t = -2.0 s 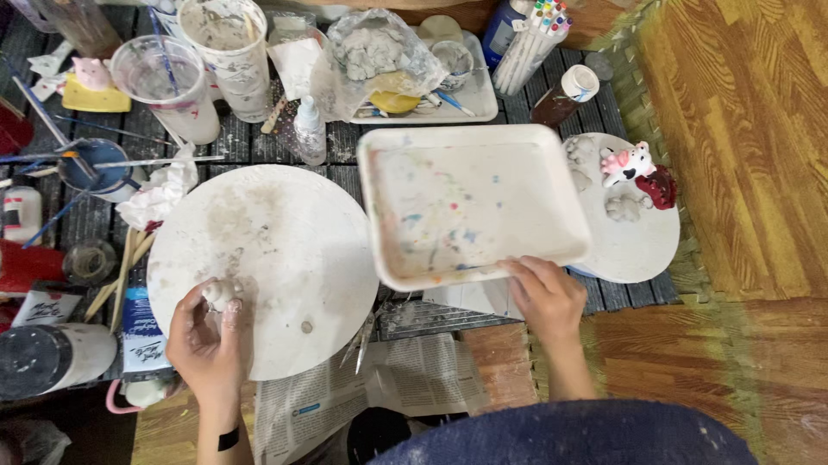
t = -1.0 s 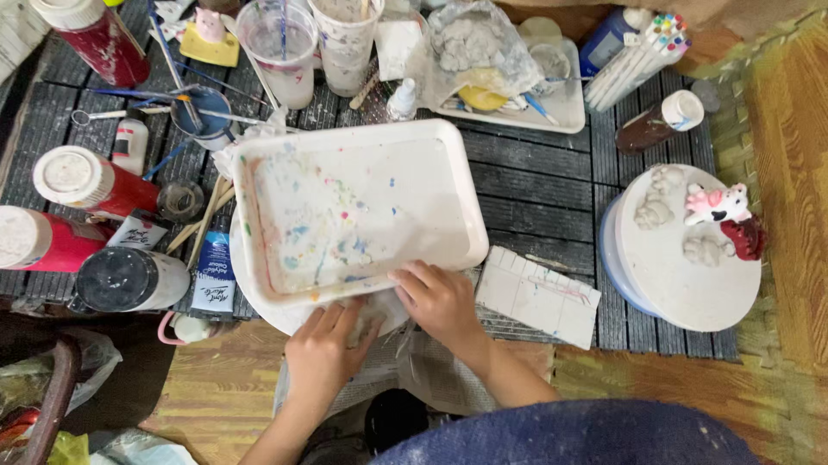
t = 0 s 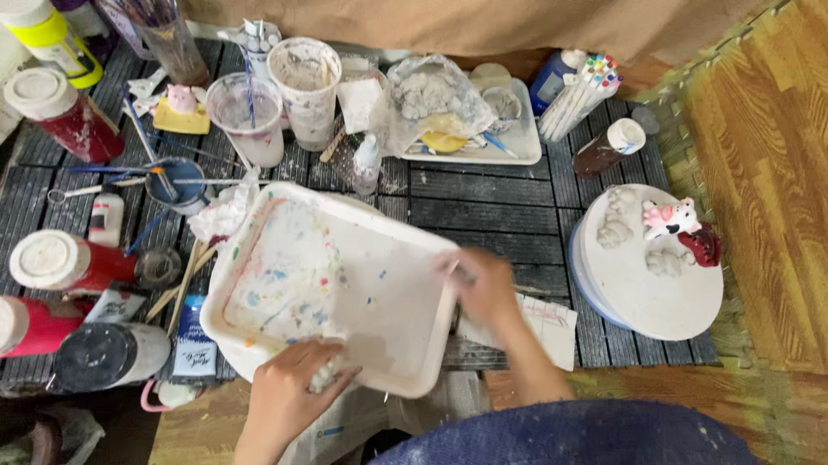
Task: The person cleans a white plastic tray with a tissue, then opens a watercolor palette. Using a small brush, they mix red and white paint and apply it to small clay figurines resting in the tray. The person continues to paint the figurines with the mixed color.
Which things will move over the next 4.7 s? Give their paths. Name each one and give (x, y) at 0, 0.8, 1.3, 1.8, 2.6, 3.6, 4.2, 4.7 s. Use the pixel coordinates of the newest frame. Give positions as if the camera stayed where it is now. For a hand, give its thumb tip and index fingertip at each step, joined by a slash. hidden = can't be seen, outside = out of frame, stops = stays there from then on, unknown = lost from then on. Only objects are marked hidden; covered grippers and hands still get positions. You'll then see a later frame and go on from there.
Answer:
white paint-stained plastic tray: (334, 287) (337, 281) (338, 324) (330, 326) stops
larger gray clay figurine: (326, 375) (322, 371) (331, 377) (350, 280) (337, 282) stops
smaller gray clay figurine: hidden hidden (372, 290) (377, 298) (270, 266) stops
crumpled white tissue: (225, 211) (225, 211) (225, 211) (225, 211) (225, 211) (235, 201) (245, 236) (447, 288)
left hand: (351, 367)/(336, 348) (345, 373)/(332, 351) (358, 386)/(341, 364) (350, 300)/(350, 269) (293, 340)/(295, 325) (223, 230)/(223, 211) (245, 274)/(237, 251) (399, 336)/(399, 286)
right hand: (439, 269)/(434, 263) (480, 142)/(472, 130) (387, 296)/(373, 265) (404, 297)/(391, 268) (441, 290)/(431, 280) (505, 298)/(501, 283) (441, 309)/(435, 288) (464, 294)/(466, 265)

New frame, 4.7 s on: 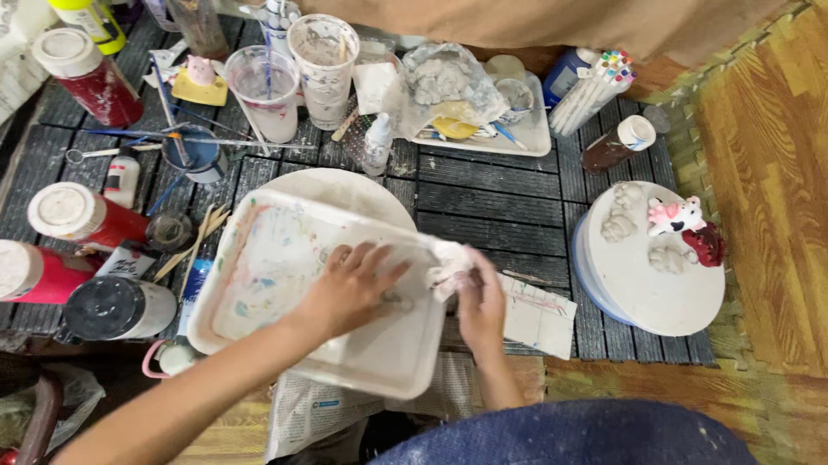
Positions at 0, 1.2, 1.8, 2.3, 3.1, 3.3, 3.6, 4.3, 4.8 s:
white paint-stained plastic tray: (323, 292) (347, 279) (344, 282) (359, 289) (474, 152) (581, 168) (603, 157) (354, 176) (333, 305)
crumpled white tissue: (449, 267) (390, 209) (338, 323) (320, 334) (400, 255) (509, 212) (473, 229) (432, 236) (486, 252)
left hand: (399, 308)/(402, 259) (254, 283)/(228, 259) (243, 297)/(232, 271) (257, 294)/(219, 271) (346, 217)/(340, 221) (425, 214)/(411, 222) (464, 208)/(449, 220) (287, 243)/(269, 252) (233, 329)/(229, 321)
right hand: (465, 274)/(469, 247) (412, 240)/(384, 209) (366, 328)/(328, 328) (349, 346)/(320, 343) (417, 261)/(395, 255) (536, 220)/(530, 204) (488, 228)/(486, 226) (441, 281)/(417, 259) (495, 279)/(495, 267)

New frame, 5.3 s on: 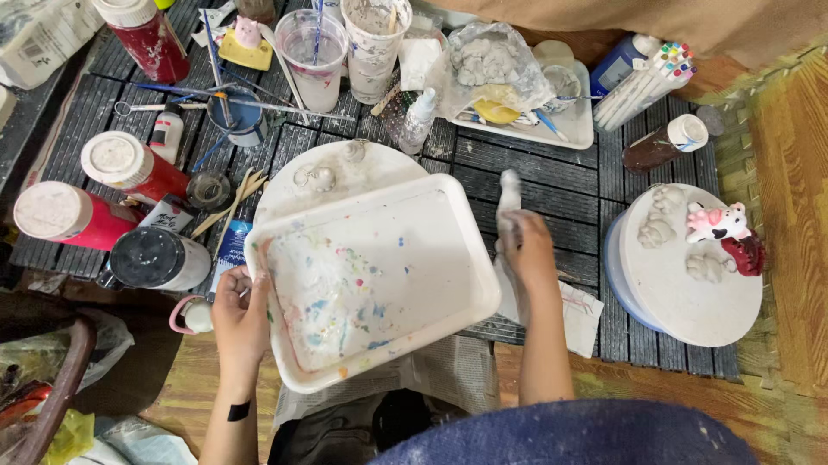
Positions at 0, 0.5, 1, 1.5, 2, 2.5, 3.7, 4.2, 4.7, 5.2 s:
larger gray clay figurine: (314, 178) (314, 178) (322, 180) (308, 169) (372, 233) (383, 232) (380, 230) (385, 231) (392, 238) (383, 239)
smaller gray clay figurine: (353, 152) (353, 152) (358, 153) (414, 205) (417, 227) (426, 235) (425, 246) (423, 250) (427, 249) (415, 262)
crumpled white tissue: (508, 200) (509, 177) (514, 214) stops
left hand: (262, 276)/(261, 273) (254, 251)/(220, 238) (332, 188)/(324, 171) (298, 158)/(313, 159) (372, 228)/(387, 233) (380, 248)/(385, 221) (369, 249)/(372, 215) (385, 242)/(398, 219) (398, 256)/(403, 227) (418, 256)/(437, 210)
right hand: (511, 229)/(509, 211) (474, 200)/(480, 195) (360, 170)/(349, 139) (410, 226)/(405, 208) (388, 258)/(390, 218) (432, 259)/(423, 226) (450, 244)/(447, 233) (440, 264)/(438, 240) (430, 268)/(433, 235) (409, 270)/(396, 255)

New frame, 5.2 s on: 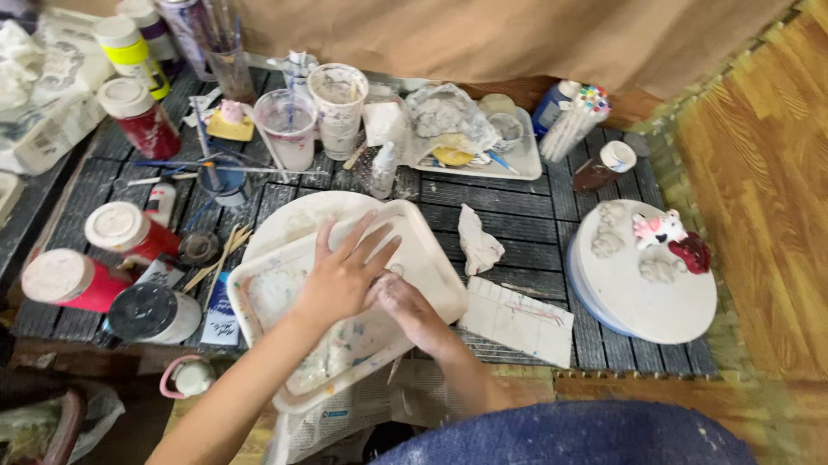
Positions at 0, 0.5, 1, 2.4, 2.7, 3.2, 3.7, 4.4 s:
white paint-stained plastic tray: (347, 305) (336, 303) (335, 302) (331, 309) (331, 309) (331, 309) (330, 303) (327, 295)
white folding watercolor palette: (517, 322) (504, 315) (512, 297) (266, 258) (257, 258) (253, 257) (247, 273) (356, 216)
small pale pink paintbrush: (530, 311) hidden hidden hidden (349, 203) (339, 206) stops
left hand: (387, 282)/(399, 237) (374, 372)/(381, 351) (353, 386)/(347, 363) (281, 313)/(230, 258) (282, 304)/(260, 276) (252, 281)/(252, 265) (301, 360)/(298, 342) (202, 285)/(201, 267)
right hand: (382, 296)/(371, 285) (503, 360)/(516, 293) (511, 343)/(523, 300) (314, 222)/(311, 214) (359, 206)/(362, 199) (348, 210)/(348, 203) (323, 298)/(269, 252) (388, 275)/(384, 200)

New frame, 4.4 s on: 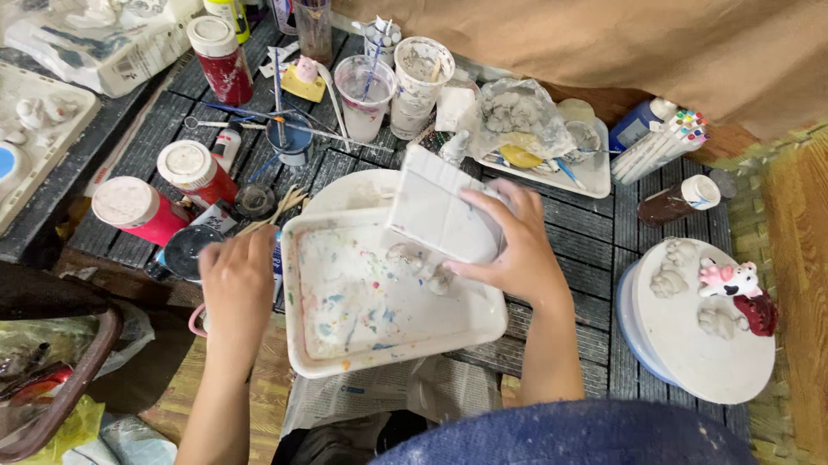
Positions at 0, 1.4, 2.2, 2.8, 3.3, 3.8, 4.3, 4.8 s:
larger gray clay figurine: (406, 258) (406, 258) (406, 258) (445, 247) stops
smaller gray clay figurine: (440, 280) (440, 280) (440, 280) (440, 280) (450, 287) (468, 287) (468, 287) hidden
white folding watercolor palette: (446, 209) (332, 242) (265, 258) (286, 295) (322, 281) (337, 267) stops
small pale pink paintbrush: (417, 193) (417, 193) (417, 193) (417, 193) (417, 193) (425, 199) (493, 206) (428, 261)
left hand: (267, 244)/(270, 227) (255, 301)/(291, 267) (188, 293)/(223, 272) (204, 296)/(232, 290) (255, 285)/(259, 274) (381, 313)/(370, 286) (382, 325)/(374, 296) (383, 327)/(376, 299)
right hand: (452, 272)/(466, 195) (401, 188)/(370, 200) (432, 232)/(413, 213) (437, 260)/(440, 240) (439, 300)/(443, 276) (439, 201)/(434, 181) (486, 221)/(481, 214) (410, 273)/(419, 264)

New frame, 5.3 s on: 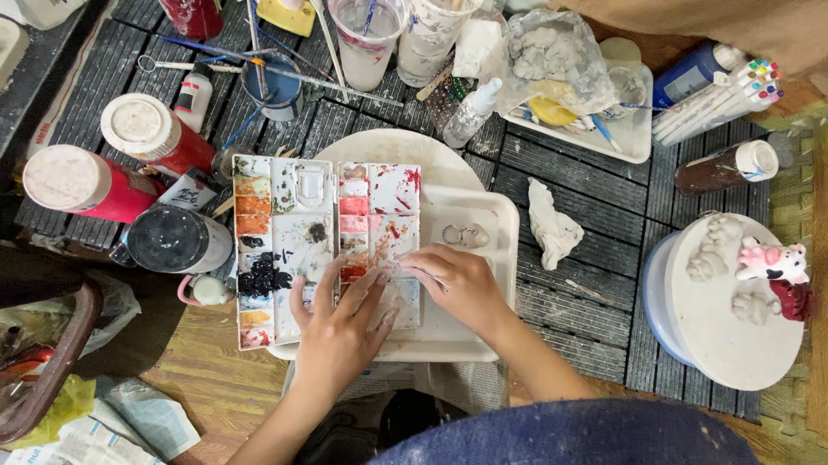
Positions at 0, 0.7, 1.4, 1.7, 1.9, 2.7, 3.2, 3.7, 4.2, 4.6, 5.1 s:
small pale pink paintbrush: (420, 267) (427, 273) (427, 274) (417, 277) (416, 272) (439, 258) (443, 257) (433, 267) (436, 261) (454, 259) (446, 259)
left hand: (388, 316)/(379, 281) (385, 318)/(378, 289) (384, 318)/(378, 288) (382, 316)/(375, 288) (385, 315)/(376, 286) (377, 265)/(385, 251) (386, 264)/(389, 249) (423, 339)/(435, 325) (393, 306)/(379, 277) (391, 302)/(386, 272) (386, 282)/(394, 263)
right hand: (409, 275)/(405, 264) (407, 275)/(409, 261) (407, 275)/(407, 259) (407, 275)/(397, 267) (415, 272)/(407, 266) (421, 256)/(422, 240) (424, 258)/(427, 239) (415, 269)/(420, 263) (414, 267)/(415, 264) (428, 266)/(432, 250) (426, 266)/(435, 250)

